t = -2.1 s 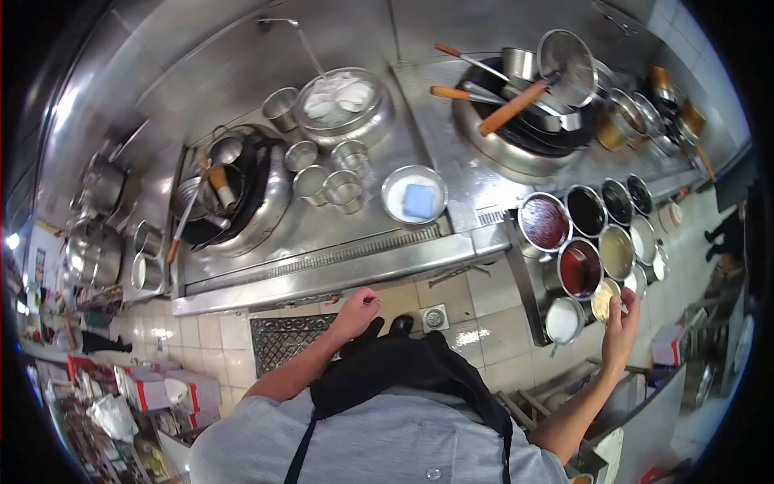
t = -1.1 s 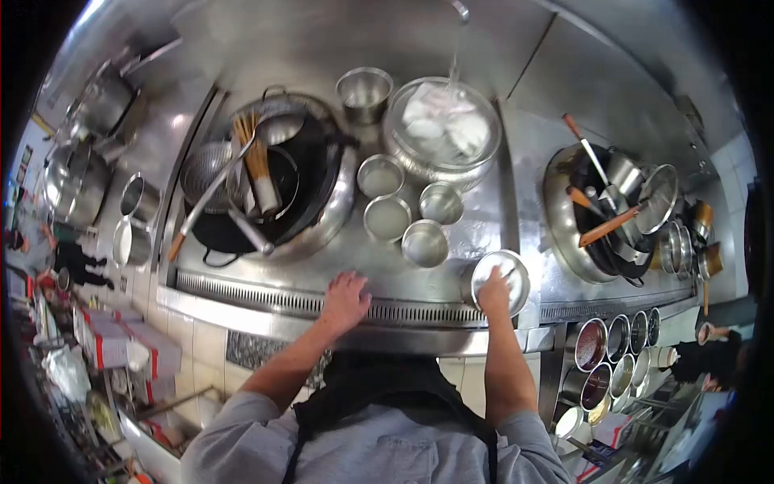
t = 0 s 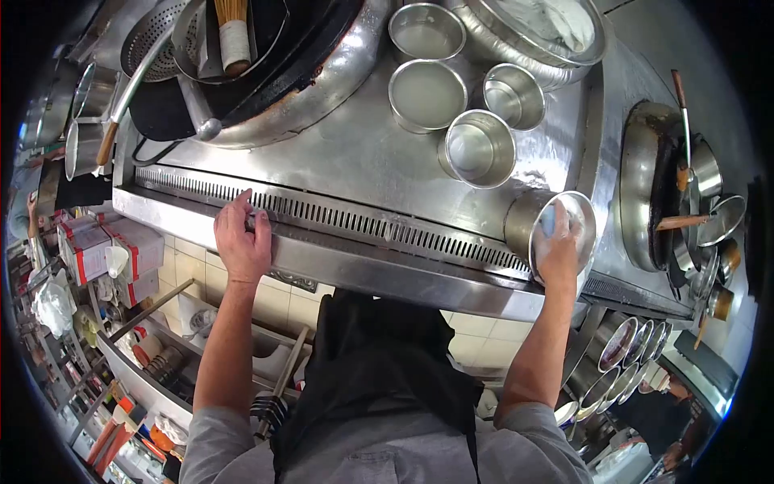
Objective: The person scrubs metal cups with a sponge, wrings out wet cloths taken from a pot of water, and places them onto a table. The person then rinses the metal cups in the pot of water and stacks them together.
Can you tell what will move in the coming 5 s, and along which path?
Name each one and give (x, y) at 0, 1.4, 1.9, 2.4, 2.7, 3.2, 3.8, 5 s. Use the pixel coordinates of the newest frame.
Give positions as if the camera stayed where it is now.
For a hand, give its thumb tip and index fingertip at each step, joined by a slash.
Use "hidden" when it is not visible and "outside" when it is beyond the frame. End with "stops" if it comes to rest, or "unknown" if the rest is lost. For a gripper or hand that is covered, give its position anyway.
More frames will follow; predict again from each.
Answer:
blue and green sponge: (550, 221) (502, 175) (455, 157) (432, 205) (442, 202) (455, 188) (473, 166) hidden
small metal cup: (478, 149) (438, 184) (434, 185) (433, 189) (433, 199) (435, 199) (439, 198) (389, 197)
left hand: (261, 215)/(250, 193) (433, 170)/(433, 185) (418, 189)/(419, 187) (421, 199)/(421, 191) (419, 205)/(421, 196) (416, 184)/(424, 184) (427, 204)/(437, 211) (387, 194)/(399, 163)
right hand: (542, 230)/(561, 202) (488, 188)/(499, 150) (433, 169)/(449, 142) (425, 208)/(448, 177) (439, 196)/(458, 177) (437, 192)/(458, 170) (463, 175)/(475, 161) (390, 284)/(376, 233)

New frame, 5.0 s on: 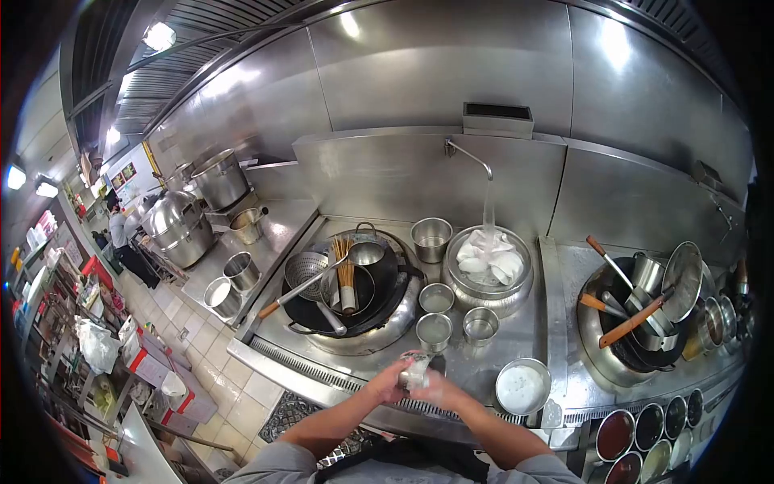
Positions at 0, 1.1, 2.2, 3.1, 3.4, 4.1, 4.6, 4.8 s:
blue and green sponge: hidden hidden (468, 378) (453, 362) (434, 366) (458, 364) (444, 367) (454, 351)
small metal cup: (415, 373) (422, 377) (453, 365) (522, 326) stops
small metal cup: (480, 327) (480, 327) (480, 327) (441, 384) (431, 388) (442, 378) (443, 365) (445, 369)
left hand: (412, 360)/(418, 355) (412, 355)/(426, 366) (438, 348)/(446, 349) (435, 376)/(440, 386) (429, 381)/(432, 381) (425, 377)/(429, 378) (433, 358)/(445, 370) (432, 367)/(439, 376)
right hand: (411, 394)/(407, 377) (421, 368)/(418, 370) (468, 374)/(466, 376) (446, 372)/(450, 361) (433, 374)/(436, 367) (451, 376)/(457, 367) (438, 372)/(446, 357) (450, 357)/(460, 349)

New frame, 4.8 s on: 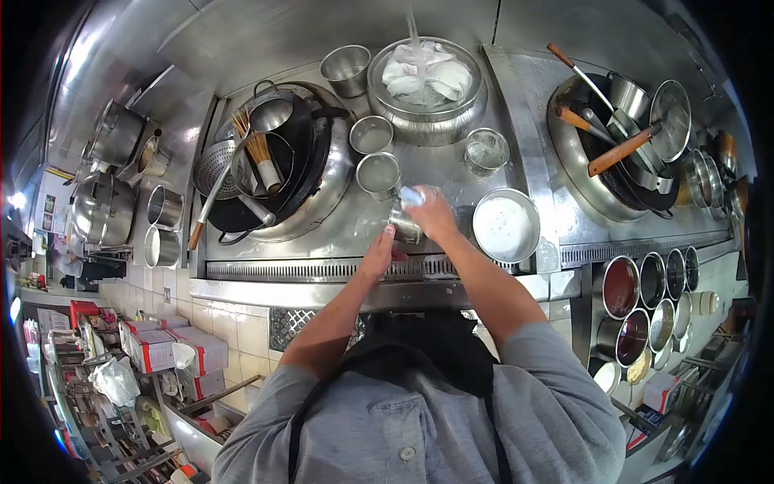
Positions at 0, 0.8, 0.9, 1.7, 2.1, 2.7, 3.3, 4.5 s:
blue and green sponge: (411, 196) (411, 227) (406, 232) (474, 213) (501, 205) (395, 210) (394, 199) (434, 207)
small metal cup: (405, 223) (401, 229) (404, 241) (421, 240) (453, 188) stops
small metal cup: (379, 175) (379, 175) (379, 175) (379, 175) (378, 173) (392, 229) (390, 230) (404, 220)
left hand: (389, 223)/(402, 229) (398, 233)/(390, 208) (386, 225)/(393, 214) (395, 211)/(413, 217) (399, 188)/(388, 176) (381, 233)/(389, 238) (379, 222)/(391, 224) (387, 217)/(404, 219)
right hand: (408, 205)/(417, 191) (402, 245)/(395, 229) (396, 252)/(387, 231) (404, 229)/(406, 225) (500, 219)/(506, 199) (392, 220)/(392, 203) (399, 217)/(395, 202) (426, 207)/(422, 208)

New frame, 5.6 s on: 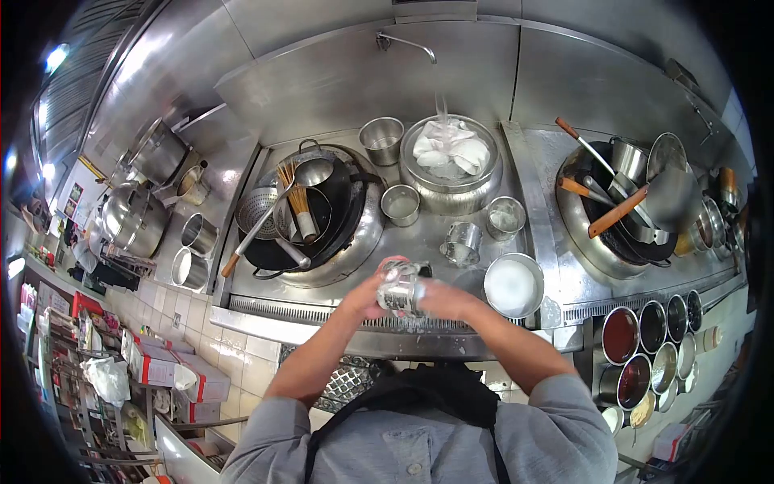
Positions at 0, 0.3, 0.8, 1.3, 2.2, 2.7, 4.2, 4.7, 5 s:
blue and green sponge: (418, 293) (445, 281) (487, 261) (513, 285) (420, 271) (441, 273) (428, 278) (441, 286) (439, 283)
small metal cup: (399, 289) (403, 285) (444, 233) stops
small metal cup: (400, 204) (400, 204) (400, 204) (405, 216) (415, 297) (428, 292) (425, 295) (433, 295) (445, 285)
left hand: (395, 270)/(404, 260) (390, 265)/(409, 269) (408, 256)/(414, 255) (393, 210)/(399, 214) (410, 298)/(411, 290) (412, 288)/(423, 302) (432, 297)/(425, 293) (427, 281)/(425, 277) (447, 289)/(443, 271)
right hand: (407, 304)/(403, 292) (404, 293)/(396, 283) (484, 271)/(497, 258) (506, 274)/(520, 264) (415, 279)/(417, 266) (433, 281)/(435, 268) (425, 287)/(436, 263) (429, 297)/(432, 285) (425, 283)/(431, 271)

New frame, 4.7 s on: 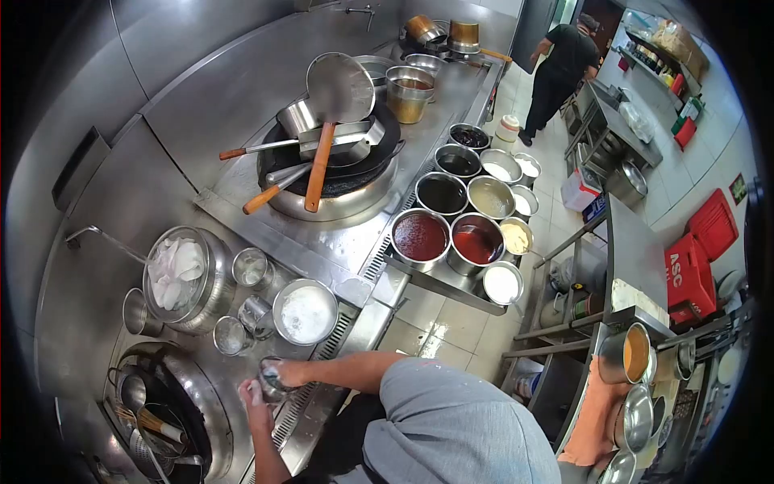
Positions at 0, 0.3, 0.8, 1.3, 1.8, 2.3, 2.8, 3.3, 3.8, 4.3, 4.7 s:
blue and green sponge: (271, 369) (269, 369) hidden hidden hidden hidden hidden (256, 360) (301, 314) stops
small metal cup: (272, 384) (264, 372) (262, 365) (262, 364) (267, 402) (245, 401) (250, 411) (235, 374) (233, 358) stops
left hand: (254, 383)/(253, 379) (267, 374)/(252, 366) (254, 367)/(248, 358) (250, 359)/(245, 354) (251, 395)/(251, 381) (226, 400)/(236, 390) (228, 410)/(240, 402) (216, 389)/(226, 381) (241, 390)/(241, 382) (282, 411)/(251, 395) (276, 394)/(242, 380)
right hand: (276, 385)/(267, 375) (262, 381)/(255, 368) (270, 389)/(261, 384) (277, 374)/(262, 376) (279, 409)/(266, 407) (248, 404)/(240, 401) (252, 419)/(246, 415) (250, 380)/(246, 364) (269, 380)/(267, 372) (188, 297)/(188, 294) (179, 277)/(187, 276)

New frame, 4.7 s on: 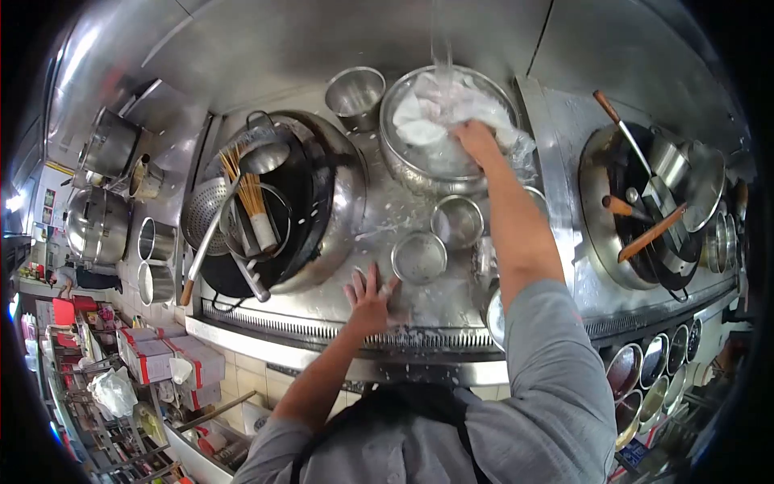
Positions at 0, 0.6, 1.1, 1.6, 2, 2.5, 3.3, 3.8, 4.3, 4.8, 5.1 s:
small metal cup: (418, 258) (427, 215) (422, 220) stops
left hand: (406, 318)/(395, 274) (432, 223)/(426, 186) (456, 139)/(452, 142) (404, 323)/(394, 314) (265, 342)/(264, 337) (321, 360)/(313, 358) (443, 152)/(439, 129) (455, 166)/(439, 161) (457, 163)/(435, 147) (462, 153)/(433, 131) (460, 144)/(432, 130)
right hand: (453, 127)/(456, 134) (447, 138)/(453, 142) (463, 131)/(452, 143) (524, 357)/(523, 352) (406, 381)/(433, 355) (349, 308)/(353, 278) (459, 133)/(460, 121) (467, 135)/(468, 132) (468, 139)/(462, 126) (467, 72)/(461, 55) (474, 124)/(470, 117)

